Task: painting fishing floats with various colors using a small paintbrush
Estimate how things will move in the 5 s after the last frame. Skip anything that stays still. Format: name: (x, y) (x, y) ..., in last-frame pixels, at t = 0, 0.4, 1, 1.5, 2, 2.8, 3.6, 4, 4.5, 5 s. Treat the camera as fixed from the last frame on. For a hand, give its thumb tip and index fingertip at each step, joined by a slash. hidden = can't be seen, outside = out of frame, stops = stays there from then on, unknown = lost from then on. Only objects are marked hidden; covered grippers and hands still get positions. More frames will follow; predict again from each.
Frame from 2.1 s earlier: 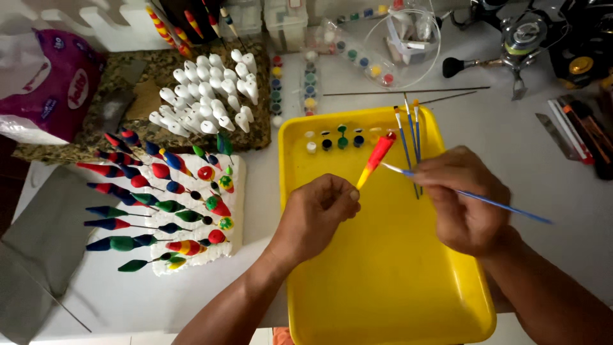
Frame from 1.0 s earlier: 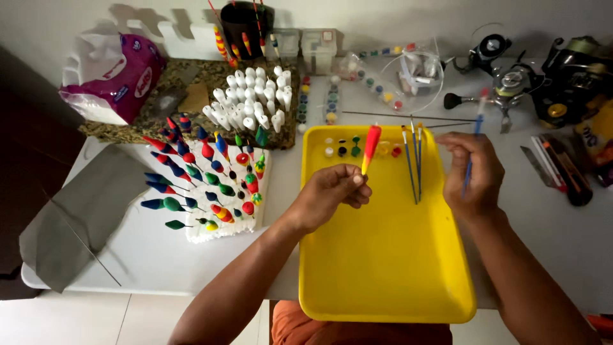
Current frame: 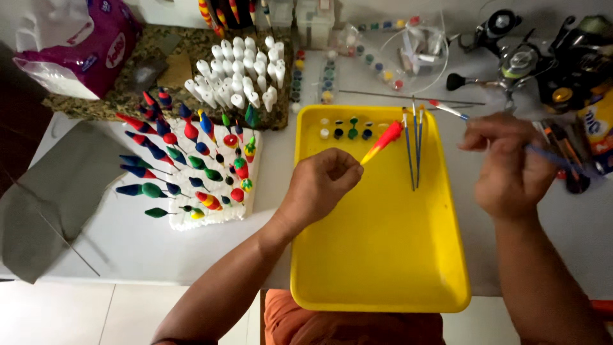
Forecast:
blue paintbrush with red tip: (508, 136) (460, 165) (460, 153) (469, 152) (465, 157) (448, 160) (483, 151) (489, 149) (487, 150) (475, 157)
right hand: (501, 139)/(473, 131) (442, 161)/(431, 159) (437, 148)/(430, 148) (448, 146)/(437, 146) (445, 153)/(434, 154) (424, 157)/(415, 161) (462, 143)/(452, 143) (467, 142)/(458, 140) (467, 142)/(455, 142) (451, 154)/(440, 154)

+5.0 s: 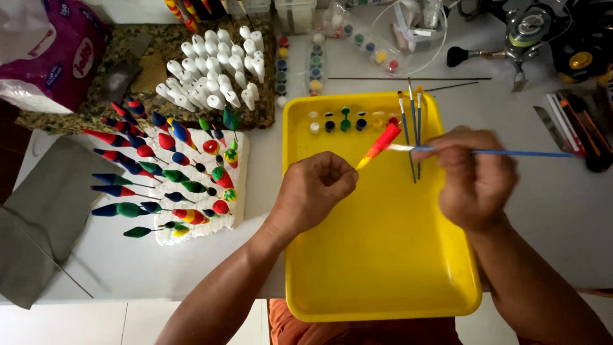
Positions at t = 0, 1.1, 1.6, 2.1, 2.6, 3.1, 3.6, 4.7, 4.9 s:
red and yellow fishing float: (381, 145) (383, 145) (389, 157) (396, 158) (400, 127) (227, 212) (228, 208) (225, 216) (225, 216)
blue paintbrush with red tip: (479, 151) (519, 106) (463, 141) (457, 144) (339, 172) (195, 205) (193, 208) (509, 166) (492, 135)
left hand: (354, 175)/(349, 180) (357, 175)/(355, 179) (352, 169)/(350, 165) (351, 171)/(351, 166) (332, 188)/(325, 180) (340, 182)/(338, 171) (337, 179)/(335, 177) (361, 178)/(354, 183) (360, 179)/(369, 165)
right hand: (450, 150)/(438, 148) (516, 126)/(498, 125) (436, 152)/(431, 145) (433, 153)/(431, 149) (437, 124)/(434, 119) (188, 226)/(196, 218) (186, 228)/(193, 218) (488, 136)/(473, 117) (457, 146)/(453, 146)

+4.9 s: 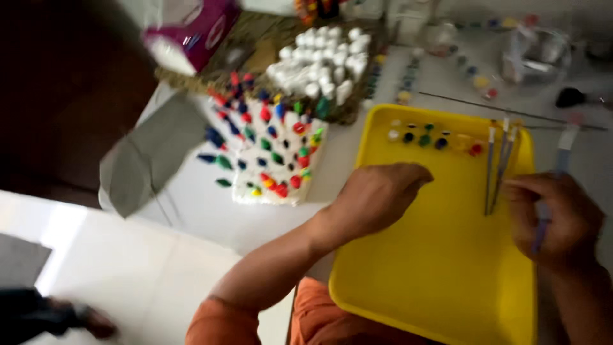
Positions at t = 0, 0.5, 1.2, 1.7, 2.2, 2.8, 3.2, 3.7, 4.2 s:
blue paintbrush with red tip: (556, 182) (537, 177) (533, 177) (529, 181) (529, 181) (547, 186) (568, 182) (524, 187) outside
white teardrop fishing float: hidden hidden hidden hidden hidden (500, 171) (503, 164) (465, 169) (453, 160)
left hand: (418, 183)/(429, 175) (383, 78)/(399, 85) (340, 17)/(340, 22) (339, 32)/(351, 17) (350, 17)/(363, 3) (483, 150)/(476, 150) (482, 195)/(484, 159) (473, 189)/(467, 178) (448, 181)/(460, 165)
right hand: (516, 184)/(512, 182) (498, 185)/(497, 181) (492, 187)/(493, 180) (489, 189)/(489, 180) (491, 190)/(490, 179) (502, 196)/(503, 186) (520, 180)/(521, 181) (481, 196)/(483, 193) (581, 169)/(592, 147)

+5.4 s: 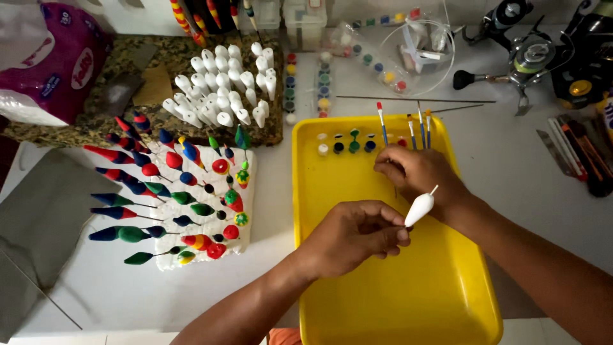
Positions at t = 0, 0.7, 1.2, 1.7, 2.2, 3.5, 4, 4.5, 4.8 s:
white teardrop fishing float: (420, 209) (419, 208) (412, 198) (370, 153) (360, 144) (362, 146) (346, 135) (355, 134) (345, 129)
blue paintbrush with green tip: (423, 138) (423, 138) (423, 138) (423, 138) (423, 138) (428, 140) (457, 130) (442, 124) (416, 107)
left hand: (403, 238)/(404, 231) (402, 238)/(403, 231) (399, 222)/(398, 225) (365, 184)/(362, 184) (357, 174)/(356, 176) (357, 175)/(355, 178) (342, 165)/(345, 163) (349, 166)/(350, 168) (342, 161)/(341, 163)
right hand: (379, 164)/(377, 162) (375, 164)/(375, 165) (429, 139)/(428, 136) (428, 149)/(438, 149) (427, 142)/(437, 143) (426, 132)/(435, 137) (457, 129)/(468, 127) (420, 133)/(417, 125) (385, 123)/(382, 121)

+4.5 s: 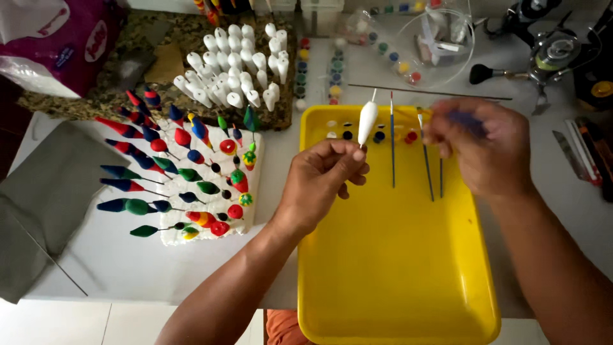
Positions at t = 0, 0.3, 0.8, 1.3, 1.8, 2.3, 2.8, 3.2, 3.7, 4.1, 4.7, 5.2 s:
white teardrop fishing float: (367, 122) (357, 116) (356, 116) (358, 117) (359, 118) (392, 146) (404, 165) stops
blue paintbrush with green tip: (457, 117) (430, 98) (402, 116) (409, 109) (431, 93) (527, 142) (519, 162) (519, 160) (521, 161) (518, 161) (523, 156) (521, 153)
left hand: (359, 153)/(359, 156) (352, 148)/(350, 150) (351, 148)/(349, 149) (351, 148)/(350, 150) (353, 149)/(351, 152) (377, 174)/(376, 175) (385, 185)/(383, 186) (383, 185)/(381, 185) (384, 185)/(381, 185) (384, 185)/(382, 186) (385, 185)/(383, 185) (386, 185)/(387, 186)
right hand: (434, 124)/(432, 115) (398, 112)/(396, 111) (385, 125)/(376, 122) (388, 116)/(383, 116) (407, 100)/(400, 100) (524, 148)/(516, 137) (490, 163)/(480, 154) (481, 160)/(471, 153) (485, 161)/(477, 152) (475, 163)/(464, 156) (483, 156)/(472, 148) (481, 156)/(470, 150)

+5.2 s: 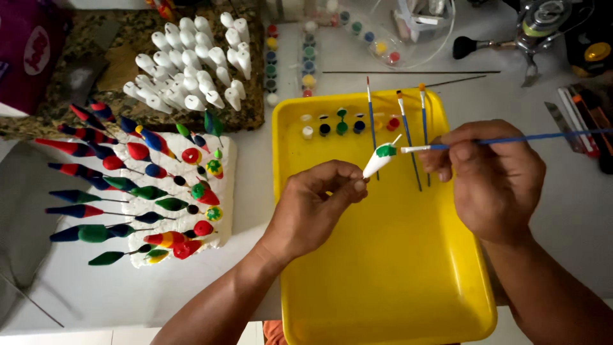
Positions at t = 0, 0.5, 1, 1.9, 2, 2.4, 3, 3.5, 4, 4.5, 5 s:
white teardrop fishing float: (380, 159) (376, 156) (373, 153) (373, 154) (374, 155) (378, 156) (377, 158) (375, 157) (376, 158) (375, 157) (350, 132)
blue paintbrush with green tip: (504, 140) (475, 166) (452, 223) (464, 215) (483, 206) (480, 204) (496, 174) (452, 231) (473, 217) (482, 219) (473, 139)
left hand: (362, 184)/(363, 185) (359, 183)/(362, 184) (360, 182)/(358, 183) (359, 183)/(357, 183) (359, 182)/(357, 184) (361, 184)/(358, 183) (359, 184)/(361, 184) (357, 183)/(357, 184) (358, 184)/(359, 185) (356, 183)/(357, 184) (335, 160)/(336, 164)
right hand: (460, 146)/(449, 139) (462, 164)/(457, 157) (418, 194)/(409, 187) (421, 188)/(409, 185) (435, 177)/(431, 173) (424, 186)/(418, 182) (444, 168)/(425, 163) (419, 199)/(403, 193) (432, 187)/(424, 185) (438, 193)/(427, 186) (452, 139)/(454, 128)

